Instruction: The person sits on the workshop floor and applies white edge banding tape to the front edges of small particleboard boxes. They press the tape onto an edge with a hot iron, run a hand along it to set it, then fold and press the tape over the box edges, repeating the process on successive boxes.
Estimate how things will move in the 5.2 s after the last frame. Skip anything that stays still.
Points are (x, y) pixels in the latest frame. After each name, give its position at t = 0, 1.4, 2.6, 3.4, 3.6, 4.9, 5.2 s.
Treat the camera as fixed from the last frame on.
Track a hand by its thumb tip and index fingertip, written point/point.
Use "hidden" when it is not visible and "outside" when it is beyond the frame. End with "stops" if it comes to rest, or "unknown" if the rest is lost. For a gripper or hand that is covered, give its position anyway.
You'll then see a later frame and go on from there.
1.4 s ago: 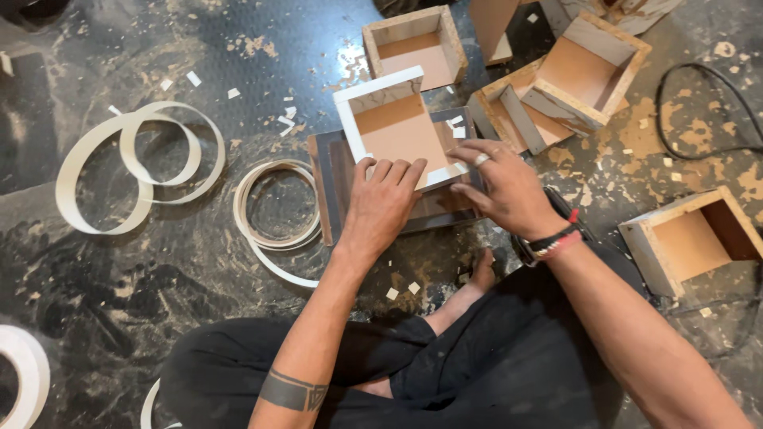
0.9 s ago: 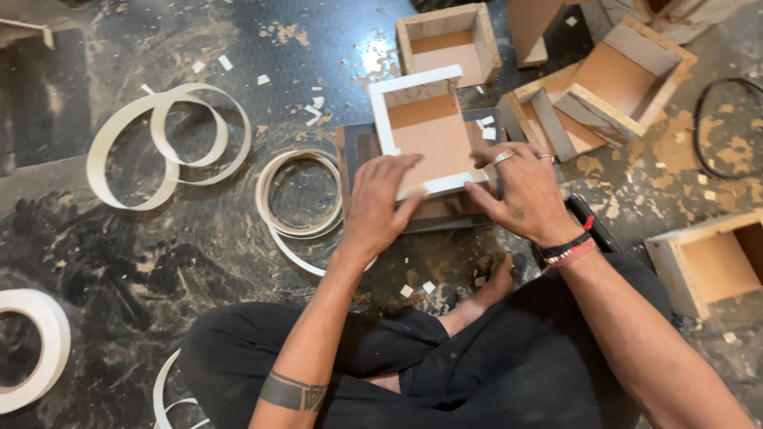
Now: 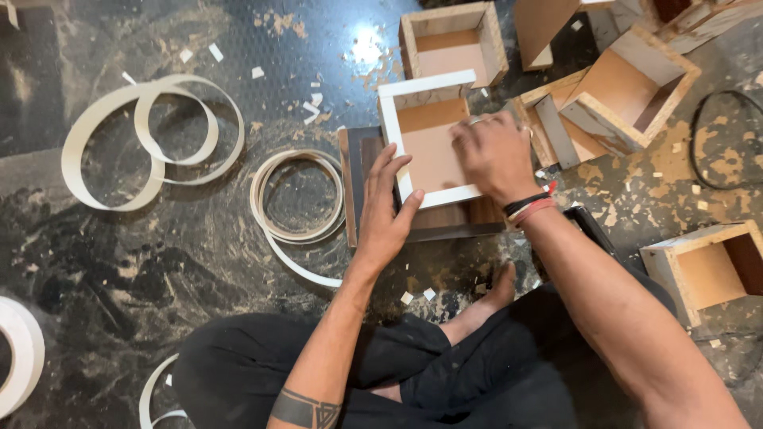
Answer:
small box with three white-banded edges: (434, 141) (456, 151) (437, 143) (424, 126) (392, 82) (374, 74) (374, 74)
small three-sided particleboard box: (629, 86) (629, 86) (629, 86) (629, 86) (629, 86) (487, 161) (470, 154)
left hand: (419, 194)/(407, 158) (424, 199)/(435, 184) (419, 202)/(421, 188) (436, 222)/(448, 189) (396, 194)/(382, 158) (395, 270)/(372, 265) (409, 267)/(383, 256)
right hand: (458, 142)/(457, 136) (542, 139)/(513, 155) (504, 184)/(510, 183) (553, 163)/(535, 199) (532, 171)/(521, 190) (465, 244)/(469, 187) (434, 217)/(447, 182)

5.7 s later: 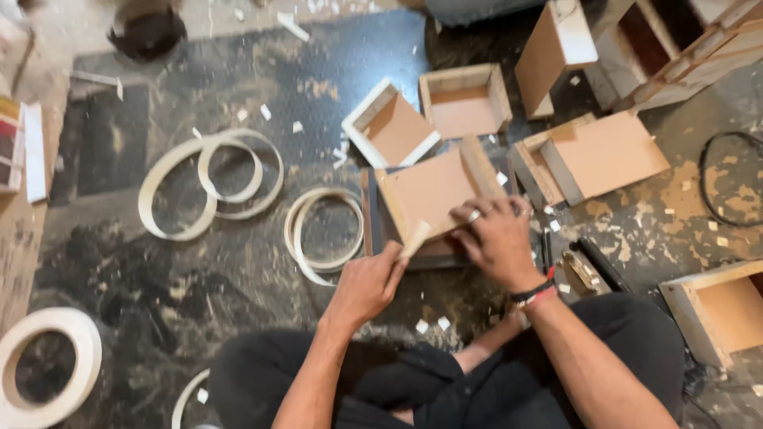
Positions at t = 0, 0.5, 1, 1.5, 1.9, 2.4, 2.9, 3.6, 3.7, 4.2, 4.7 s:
metal clothes iron with black handle: (591, 268) (591, 268) (591, 268) (591, 268) (591, 268) (591, 268) (591, 268) (596, 226) (579, 215) (525, 218) (469, 227)
left hand: (406, 260)/(397, 255) (434, 229)/(439, 217) (434, 244)/(436, 220) (435, 240)/(434, 219) (440, 239)/(441, 218) (453, 236)/(454, 209) (459, 229)/(468, 216) (457, 230)/(467, 219) (457, 230)/(467, 218) (456, 230)/(465, 215) (412, 242)/(411, 228)
right hand: (457, 233)/(454, 212) (452, 239)/(454, 200) (468, 232)/(465, 215) (485, 226)/(484, 207) (494, 225)/(493, 206) (492, 223)/(493, 206) (536, 217)/(551, 180) (611, 196)/(616, 184) (600, 178)/(599, 166) (513, 167)/(523, 156) (447, 175)/(462, 172)

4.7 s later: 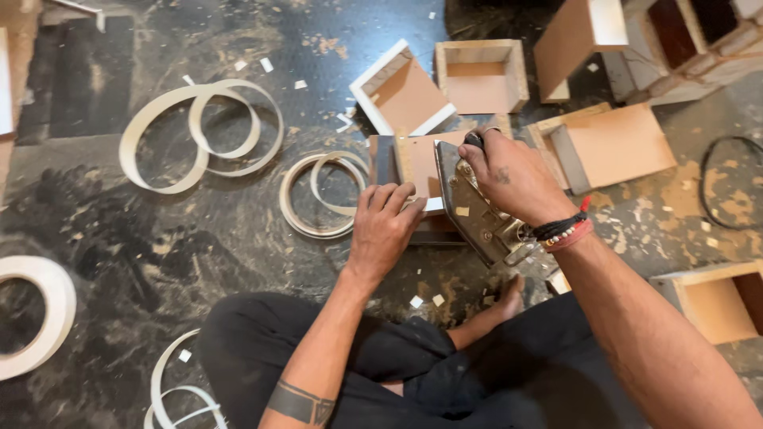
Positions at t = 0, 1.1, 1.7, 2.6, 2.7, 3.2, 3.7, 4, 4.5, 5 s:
small three-sided particleboard box: (444, 167) (454, 164) (454, 164) (454, 164) (454, 164) (454, 164) (454, 164) (462, 167) (461, 164) (453, 162)
metal clothes iron with black handle: (483, 203) (447, 208) (447, 209) (548, 198) (551, 199) (435, 212) (511, 200) (581, 205) (577, 260) (597, 257)
left hand: (419, 214)/(419, 200) (403, 201)/(400, 205) (377, 240)/(382, 233) (387, 225)/(391, 213) (384, 221)/(389, 212) (359, 215)/(364, 202) (407, 215)/(406, 194) (421, 214)/(422, 193) (430, 216)/(432, 196) (428, 202)/(427, 175)
right hand: (465, 146)/(479, 145) (429, 153)/(446, 141) (425, 151)/(431, 136) (539, 145)/(542, 142) (542, 145)/(545, 143) (401, 168)/(409, 154) (493, 145)/(496, 138) (578, 149)/(583, 148) (564, 241)/(579, 247) (492, 181)/(496, 172)

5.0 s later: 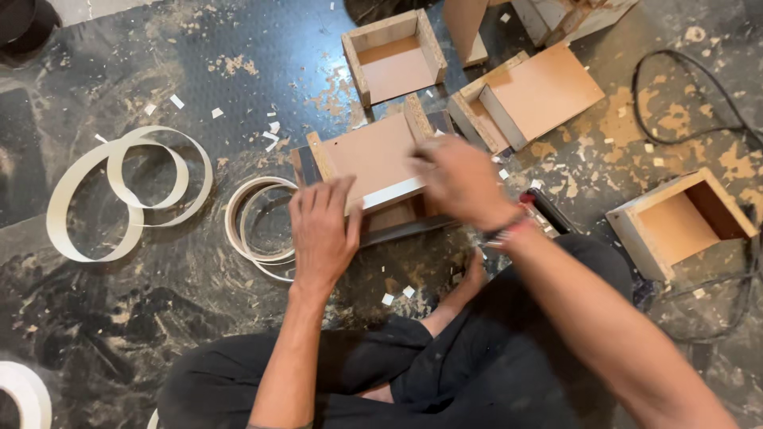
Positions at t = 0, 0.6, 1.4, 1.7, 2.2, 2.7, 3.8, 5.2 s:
left hand: (358, 205)/(349, 178) (349, 168)/(339, 137) (387, 213)/(364, 175) (388, 214)/(370, 173) (387, 213)/(368, 173) (387, 209)/(368, 171) (390, 206)/(371, 186) (382, 204)/(359, 182)
right hand: (415, 166)/(417, 156) (395, 141)/(401, 102) (423, 106)/(426, 85) (382, 152)/(387, 101) (406, 156)/(412, 106) (465, 150)/(457, 147) (450, 169)/(454, 167) (465, 157)/(464, 173)

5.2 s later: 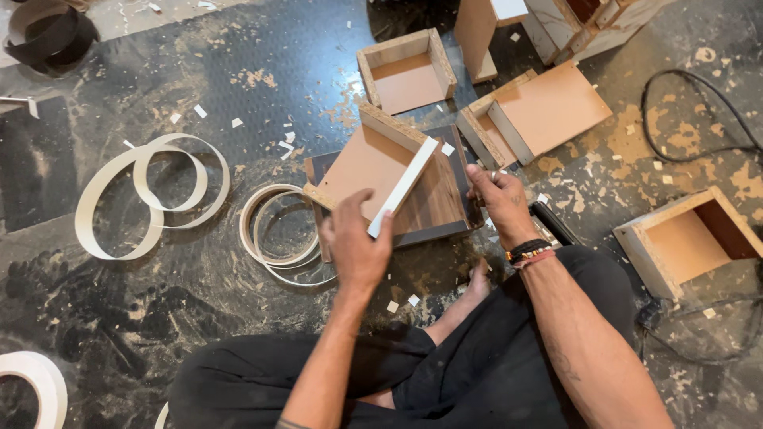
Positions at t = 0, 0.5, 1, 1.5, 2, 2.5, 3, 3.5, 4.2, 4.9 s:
small three-sided particleboard box: (372, 170) (382, 171) (391, 164) (395, 161) (391, 152) (394, 152) (394, 152) (394, 154) (392, 154) (389, 158)
metal clothes iron with black handle: (551, 226) (551, 226) (551, 226) (551, 226) (551, 226) (551, 226) (551, 226) (535, 229) (490, 187) (424, 201)
left hand: (389, 214)/(368, 192) (367, 227)/(365, 203) (315, 245)/(313, 238) (311, 280)/(312, 275) (412, 213)/(412, 197) (415, 210)/(416, 192) (406, 208)/(418, 195) (414, 211)/(419, 196) (415, 208)/(417, 198) (377, 225)/(375, 212)
right hand: (472, 171)/(471, 186) (461, 180)/(460, 183) (425, 215)/(425, 183) (440, 206)/(447, 171) (430, 220)/(437, 187) (453, 194)/(461, 171) (451, 196)/(452, 175) (528, 220)/(547, 227) (491, 141)/(504, 132) (406, 159)/(434, 152)

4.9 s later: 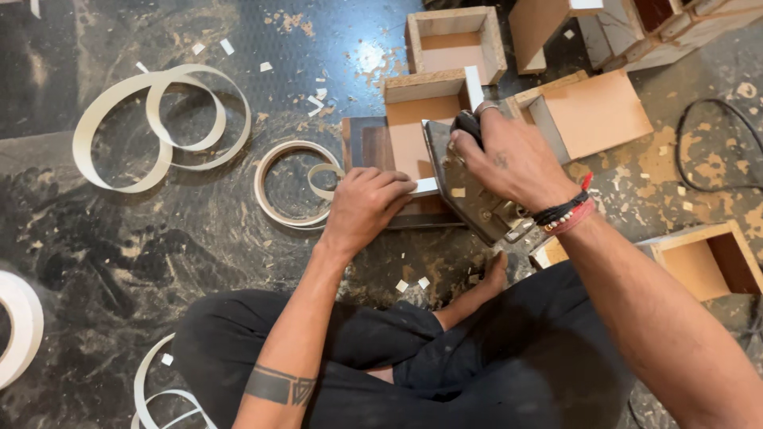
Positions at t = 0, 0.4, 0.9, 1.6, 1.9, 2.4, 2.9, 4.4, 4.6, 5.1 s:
metal clothes iron with black handle: (472, 181) (439, 186) (442, 184) (441, 180) (442, 181) (439, 181) (444, 181) (481, 179) (525, 178) (555, 225)
left hand: (410, 198)/(411, 185) (394, 186)/(389, 182) (401, 186)/(393, 186) (376, 200)/(387, 187) (378, 198)/(386, 186) (360, 204)/(370, 197) (370, 208)/(372, 195) (369, 206)/(372, 192) (373, 207)/(379, 188) (444, 194)/(449, 163)
right hand: (458, 134)/(485, 133) (426, 139)/(449, 125) (431, 138)/(452, 118) (427, 136)/(452, 123) (426, 137)/(449, 130) (426, 137)/(449, 130) (427, 137)/(451, 130) (452, 133)/(473, 122) (516, 125)/(536, 111) (542, 204)/(555, 189)

